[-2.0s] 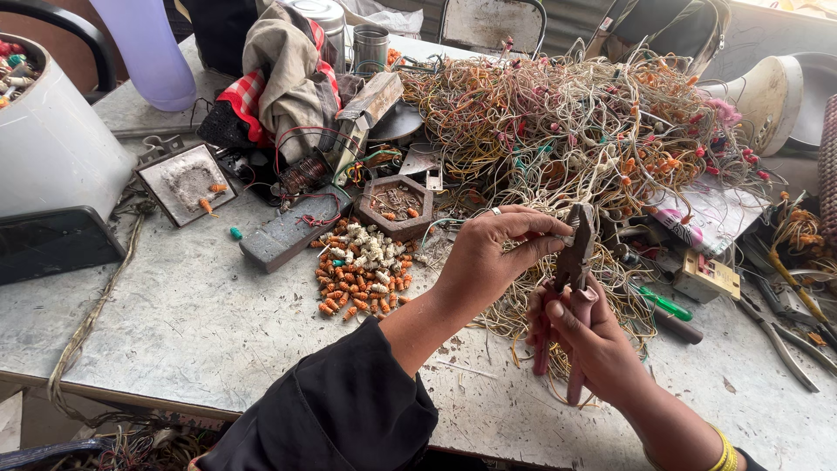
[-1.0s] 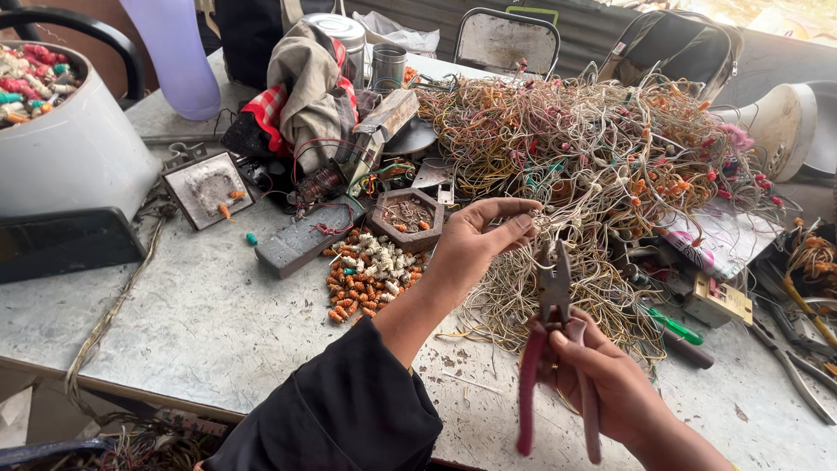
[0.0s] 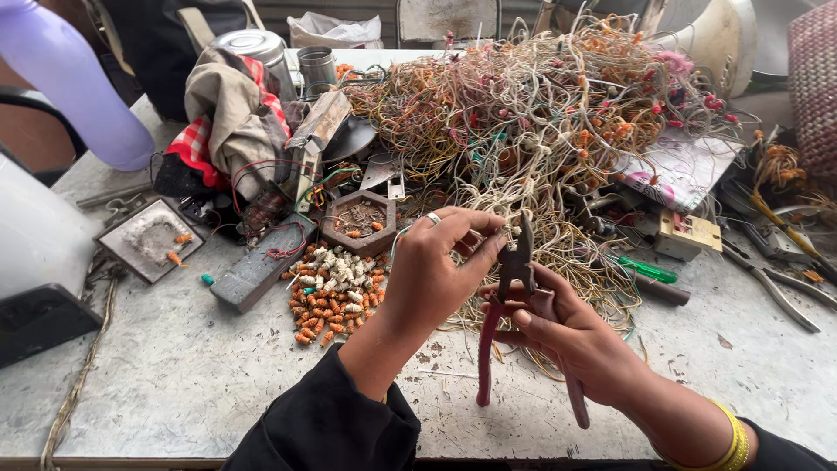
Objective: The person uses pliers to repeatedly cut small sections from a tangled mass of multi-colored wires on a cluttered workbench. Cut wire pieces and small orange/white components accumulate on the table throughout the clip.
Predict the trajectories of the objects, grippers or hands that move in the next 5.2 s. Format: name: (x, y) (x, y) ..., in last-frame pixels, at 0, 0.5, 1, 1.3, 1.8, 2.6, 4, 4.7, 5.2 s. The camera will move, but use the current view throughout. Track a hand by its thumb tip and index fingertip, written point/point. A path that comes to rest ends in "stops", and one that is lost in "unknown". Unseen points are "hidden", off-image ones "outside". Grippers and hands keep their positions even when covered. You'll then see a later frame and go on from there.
red-handled pliers: (518, 298) (513, 295) (525, 275) (519, 272) (526, 277) (517, 286) (507, 289) (530, 281) (531, 278)
white wire strand with small sockets: (511, 233) (513, 232) (503, 230) (496, 228) (505, 230) (494, 225) (499, 237) (522, 251) (526, 253)
left hand: (499, 238)/(497, 223) (506, 244)/(505, 226) (499, 242)/(494, 224) (490, 240)/(487, 223) (501, 241)/(498, 225) (494, 237)/(491, 228) (495, 247)/(490, 234) (513, 263)/(515, 244) (516, 262)/(516, 245)
right hand: (526, 311)/(517, 266) (530, 313)/(515, 250) (527, 299)/(519, 248) (518, 305)/(509, 277) (502, 314)/(504, 314) (512, 312)/(499, 310) (514, 319)/(483, 298) (515, 318)/(506, 285) (513, 308)/(507, 290)

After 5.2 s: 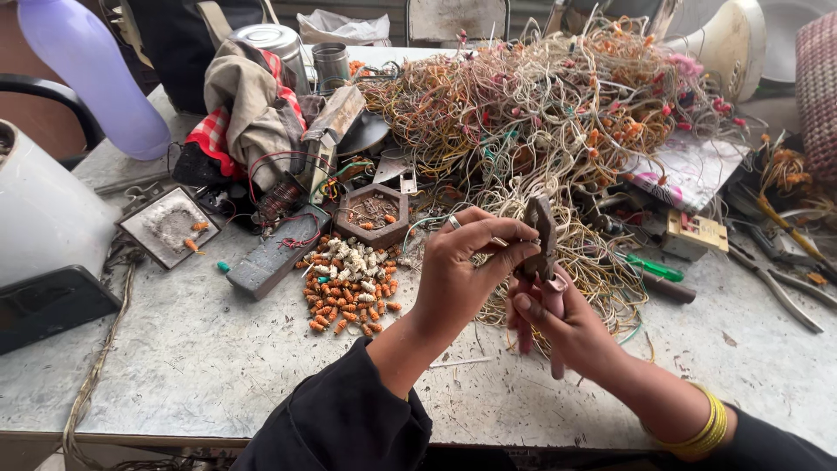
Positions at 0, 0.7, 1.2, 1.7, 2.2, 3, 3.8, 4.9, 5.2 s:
red-handled pliers: (540, 268) (546, 270) (528, 283) (504, 319) (497, 313) (508, 289) (542, 272) (538, 272) (538, 278)
white wire strand with small sockets: (538, 242) (497, 202) (500, 210) (510, 227) (480, 219) (493, 211) (534, 240) (511, 213) (501, 218)
left hand: (529, 249)/(529, 232) (489, 209)/(489, 202) (379, 215)/(367, 192) (512, 253)/(500, 229) (462, 223)/(474, 207) (477, 222)/(482, 203) (518, 253)/(525, 237) (497, 233)/(495, 213) (481, 229)/(483, 192)
right hand: (522, 297)/(516, 280) (531, 293)/(504, 291) (517, 308)/(488, 301) (496, 342)/(473, 311) (506, 333)/(473, 326) (515, 311)/(488, 304) (530, 305)/(523, 277) (518, 296)/(520, 274) (521, 305)/(517, 274)

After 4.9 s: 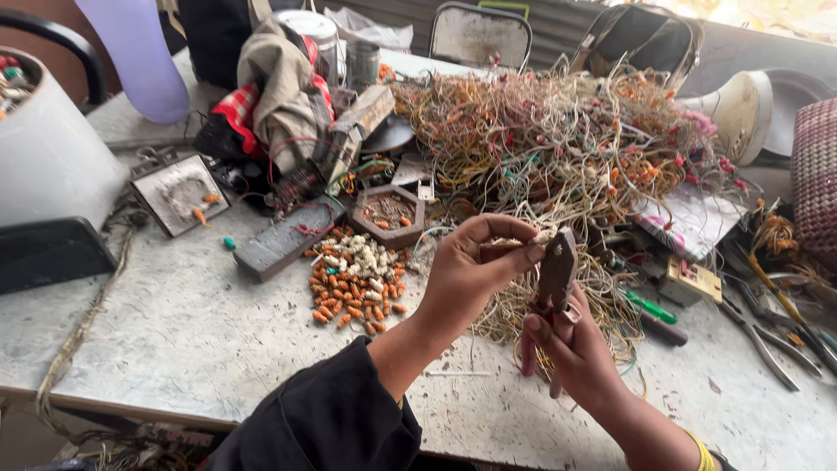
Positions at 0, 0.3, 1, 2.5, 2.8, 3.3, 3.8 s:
red-handled pliers: (553, 298) (554, 303) (541, 322) (551, 309) (568, 301) (527, 328) (500, 364)
white wire strand with small sockets: (545, 237) (537, 240) (568, 260) (563, 267) (516, 243) (516, 243) (514, 250)
left hand: (531, 254)/(530, 234) (518, 247)/(523, 212) (552, 272)/(567, 256) (563, 279)/(561, 260) (506, 236)/(504, 228) (447, 229)/(444, 207) (507, 264)/(483, 258)
right hand: (533, 318)/(534, 297) (535, 327)/(532, 297) (526, 348)/(508, 319) (530, 329)/(526, 328) (562, 316)/(527, 291) (523, 345)/(497, 328) (514, 392)/(473, 363)

